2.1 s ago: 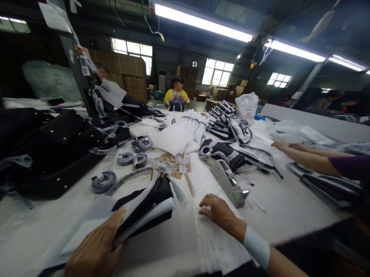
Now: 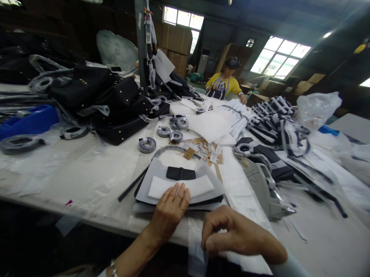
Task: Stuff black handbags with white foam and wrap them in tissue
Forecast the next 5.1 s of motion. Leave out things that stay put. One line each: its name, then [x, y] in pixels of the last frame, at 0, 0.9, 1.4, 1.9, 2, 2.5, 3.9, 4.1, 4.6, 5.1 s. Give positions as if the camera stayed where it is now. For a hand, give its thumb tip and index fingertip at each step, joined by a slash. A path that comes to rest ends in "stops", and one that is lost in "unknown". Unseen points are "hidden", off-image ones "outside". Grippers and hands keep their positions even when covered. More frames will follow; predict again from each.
black handbag with white foam and tissue: [179, 185] [184, 189] [183, 189] [184, 189] [183, 189] [179, 188] [170, 191] [171, 189] stops
translucent wrapping strip: [197, 239] [199, 166] [196, 165] [193, 160] [192, 166] [202, 182] [185, 176] [185, 175] [188, 186] [190, 203]
left hand: [184, 202]/[189, 191] [190, 207]/[193, 196] [190, 208]/[193, 196] [189, 208]/[193, 196] [189, 208]/[193, 196] [187, 207]/[192, 194] [170, 209]/[179, 196] [171, 206]/[180, 194] [173, 203]/[181, 193] [176, 206]/[189, 194]
right hand: [204, 246]/[204, 250] [198, 165]/[203, 167] [194, 166]/[197, 167] [194, 163]/[195, 161] [194, 171]/[194, 168] [205, 197]/[202, 198] [196, 172]/[193, 173] [197, 174]/[195, 176] [194, 185]/[190, 185] [196, 223]/[193, 223]

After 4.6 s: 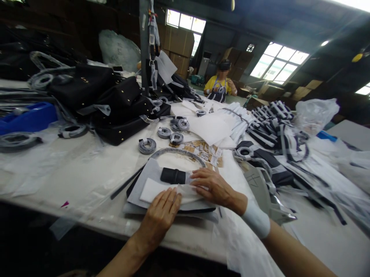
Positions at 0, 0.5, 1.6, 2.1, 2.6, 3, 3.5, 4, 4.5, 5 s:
black handbag with white foam and tissue: [170, 189] [171, 190] [162, 180] [163, 183] [169, 185] [174, 184] [169, 184] [173, 184] [174, 184] [176, 186]
translucent wrapping strip: [188, 189] [191, 208] [167, 179] [175, 197] [185, 201] [193, 209] [192, 201] [195, 202] [195, 206] [196, 207]
left hand: [173, 207]/[181, 196] [176, 210]/[189, 198] [148, 194]/[157, 182] [156, 200]/[171, 191] [166, 200]/[182, 192] [178, 202]/[190, 192] [186, 205]/[189, 194] [185, 206]/[192, 196] [178, 207]/[196, 199] [181, 208]/[197, 200]
right hand: [195, 188]/[190, 189] [197, 228]/[194, 228] unknown

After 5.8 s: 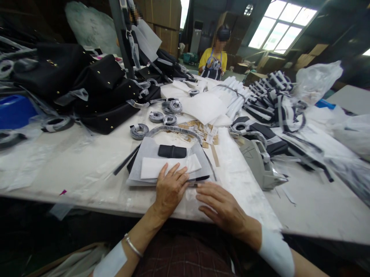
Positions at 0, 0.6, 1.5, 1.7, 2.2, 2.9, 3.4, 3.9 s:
translucent wrapping strip: [191, 181] [192, 180] [193, 177] [192, 170] [190, 167] [194, 165] stops
left hand: [187, 181]/[190, 177] [186, 182]/[190, 176] [188, 179]/[192, 174] [187, 179]/[191, 174] [192, 179]/[192, 175] [190, 172]/[192, 172] [194, 175]/[192, 169] [195, 187]/[196, 173]
right hand: [200, 205]/[193, 197] [194, 206]/[190, 206] [198, 205]/[192, 208] [200, 184]/[191, 187] [194, 175]/[193, 179] [194, 164]/[198, 170] [190, 164]/[194, 170] [190, 166]/[193, 169]

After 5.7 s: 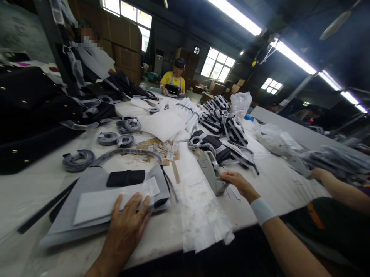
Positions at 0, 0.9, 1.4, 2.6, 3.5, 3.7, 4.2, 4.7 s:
black handbag with white foam and tissue: [114, 200] [120, 197] [121, 198] [115, 199] [127, 206] [129, 205] [131, 205] [132, 206]
translucent wrapping strip: [150, 191] [149, 192] [146, 196] [144, 197] [153, 195] [154, 195] [156, 197] [156, 197]
left hand: [146, 210]/[150, 199] [149, 212]/[150, 199] [147, 210]/[147, 201] [146, 210]/[147, 201] [97, 249]/[103, 231] [95, 245]/[103, 229] [87, 243]/[100, 229] [98, 259]/[104, 235]
right hand: [220, 174]/[221, 178] [191, 196]/[196, 201] [149, 196]/[149, 194] [125, 187]/[124, 183] [109, 240]/[105, 220] [104, 240]/[104, 220] [102, 238]/[102, 221] [99, 260]/[99, 230]

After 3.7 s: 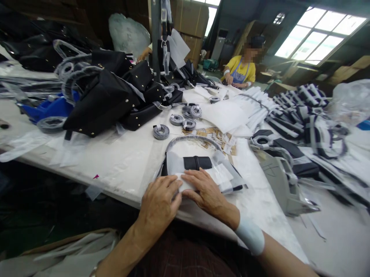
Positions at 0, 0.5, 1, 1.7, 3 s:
translucent wrapping strip: [223, 177] [222, 179] [222, 180] [223, 180] [229, 172]
left hand: [178, 192]/[183, 184] [171, 188]/[179, 183] [176, 202]/[181, 189] [173, 193]/[182, 186] [181, 192]/[190, 182]
right hand: [183, 192]/[181, 178] [179, 189]/[178, 178] [178, 203]/[177, 183] [187, 196]/[180, 182] [193, 187]/[188, 178]

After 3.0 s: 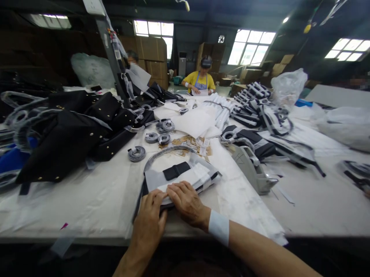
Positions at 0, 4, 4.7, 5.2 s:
black handbag with white foam and tissue: [179, 182] [173, 188] [172, 182] [171, 176]
translucent wrapping strip: [201, 174] [197, 182] [189, 169] [184, 166]
translucent wrapping strip: hidden hidden [233, 204] [190, 233]
left hand: [161, 209]/[167, 196] [150, 214]/[160, 203] [149, 208]/[147, 194] [146, 206]/[143, 193]
right hand: [171, 199]/[165, 192] [228, 165]/[230, 166] [224, 191]/[222, 188] [190, 228]/[190, 228]

